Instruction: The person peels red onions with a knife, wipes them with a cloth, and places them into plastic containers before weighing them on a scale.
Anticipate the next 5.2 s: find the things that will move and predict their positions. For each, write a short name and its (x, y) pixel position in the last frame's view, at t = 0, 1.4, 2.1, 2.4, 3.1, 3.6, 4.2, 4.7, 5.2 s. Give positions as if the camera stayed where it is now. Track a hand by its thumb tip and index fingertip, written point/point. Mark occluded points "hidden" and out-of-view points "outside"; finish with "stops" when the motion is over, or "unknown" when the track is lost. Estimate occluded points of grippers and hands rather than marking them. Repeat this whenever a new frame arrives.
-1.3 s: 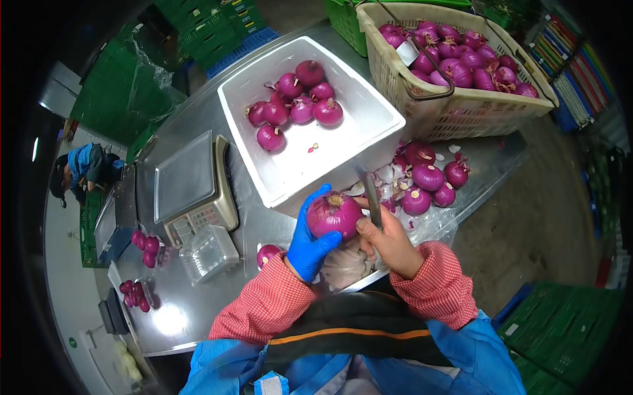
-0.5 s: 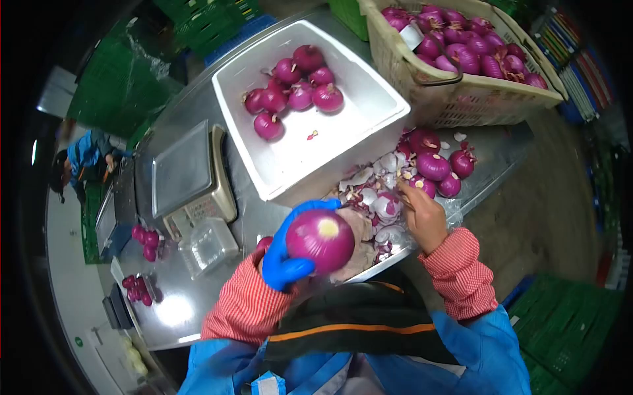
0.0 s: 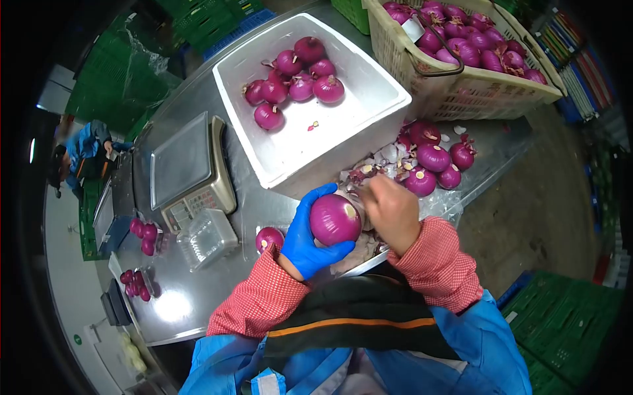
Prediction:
knife: (358, 198) (273, 260) (210, 258) (214, 262) (275, 267) (311, 239) (354, 146) (349, 181) (368, 187)
red onion: (335, 219) (237, 290) (159, 240) stops
red onion: (269, 240) (226, 304) hidden hidden hidden (160, 257) stops
clear plastic container: (274, 241) (227, 297) (156, 250) (161, 251) stops
clear plastic container: (207, 238) (207, 238) (201, 242) (202, 241) (258, 251) (276, 253) stops
red onion: (274, 91) (274, 91) (274, 91) (274, 91) (274, 91) (275, 88) (291, 114) (310, 200) (332, 202)
left hand: (351, 247)/(328, 188) (239, 308)/(221, 288) (166, 251)/(148, 244) (172, 255)/(151, 245) (232, 116)/(227, 83) (283, 106)/(277, 80) (300, 135)/(291, 83) (327, 233)/(302, 162) (349, 241)/(320, 160)
right hand: (360, 195)/(372, 194) (264, 261)/(267, 257) (212, 250)/(213, 249) (219, 253)/(218, 251) (283, 261)/(282, 247) (327, 229)/(324, 221) (363, 158)/(358, 144) (368, 185)/(365, 162) (361, 188)/(344, 205)

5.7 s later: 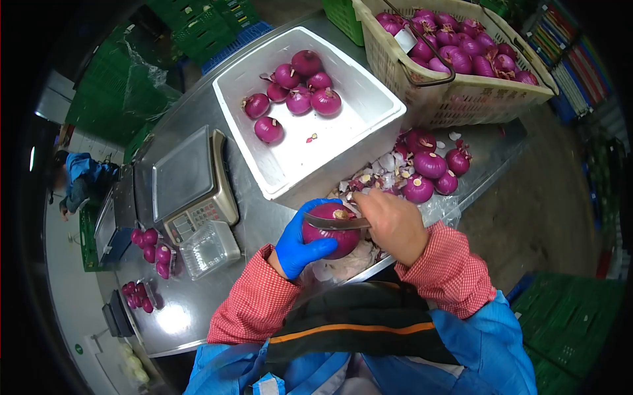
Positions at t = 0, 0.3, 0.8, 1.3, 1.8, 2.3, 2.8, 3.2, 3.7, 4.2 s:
knife: (342, 224) (363, 205) (341, 217) (362, 218) (351, 205) (343, 212) (324, 247) (359, 212) (391, 165) (346, 193)
red onion: (331, 230) (329, 220) (329, 223) (337, 235) (320, 220) (292, 240) (266, 259) (266, 259) (266, 259) hidden
red onion: (268, 129) (268, 129) (268, 129) (268, 129) (268, 129) (268, 129) (268, 129) (281, 120) (308, 101) (337, 186)
left hand: (336, 245)/(332, 201) (320, 217)/(328, 193) (317, 221)/(329, 198) (317, 225)/(335, 213) (286, 205)/(331, 202) (266, 234)/(295, 223) (253, 224)/(241, 196) (283, 132)/(283, 110) (297, 83)/(313, 84) (306, 177)/(339, 158)
right hand: (371, 212)/(359, 198) (369, 213)/(363, 194) (369, 211)/(366, 204) (381, 198)/(375, 185) (335, 231)/(344, 193) (330, 241)/(334, 245) (334, 251)/(340, 248) (354, 218)/(355, 214) (385, 180)/(384, 177) (376, 195)/(372, 171)

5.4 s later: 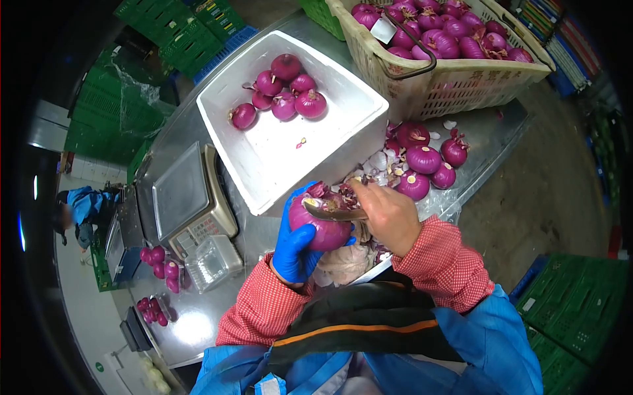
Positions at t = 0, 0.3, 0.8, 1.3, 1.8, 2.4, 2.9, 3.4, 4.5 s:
knife: (339, 214) (348, 206) (334, 218) (373, 189) (354, 211) (351, 215) (367, 217) (368, 198) (362, 231)
red onion: (320, 219) (311, 214) (319, 220) (305, 226) (319, 213) (326, 219) (334, 233) (340, 222) (327, 214)
left hand: (308, 232)/(311, 190) (303, 228)/(299, 178) (314, 231)/(308, 188) (283, 233)/(305, 192) (306, 216)/(309, 188) (331, 245)/(321, 191) (334, 259)/(332, 203) (354, 246)/(325, 193) (318, 215)/(321, 194)
right hand: (366, 204)/(359, 180) (367, 208)/(361, 184) (362, 214)/(350, 193) (386, 189)/(380, 170) (336, 231)/(340, 186) (365, 219)/(366, 204) (387, 210)/(373, 192) (356, 226)/(359, 215) (387, 230)/(380, 213)

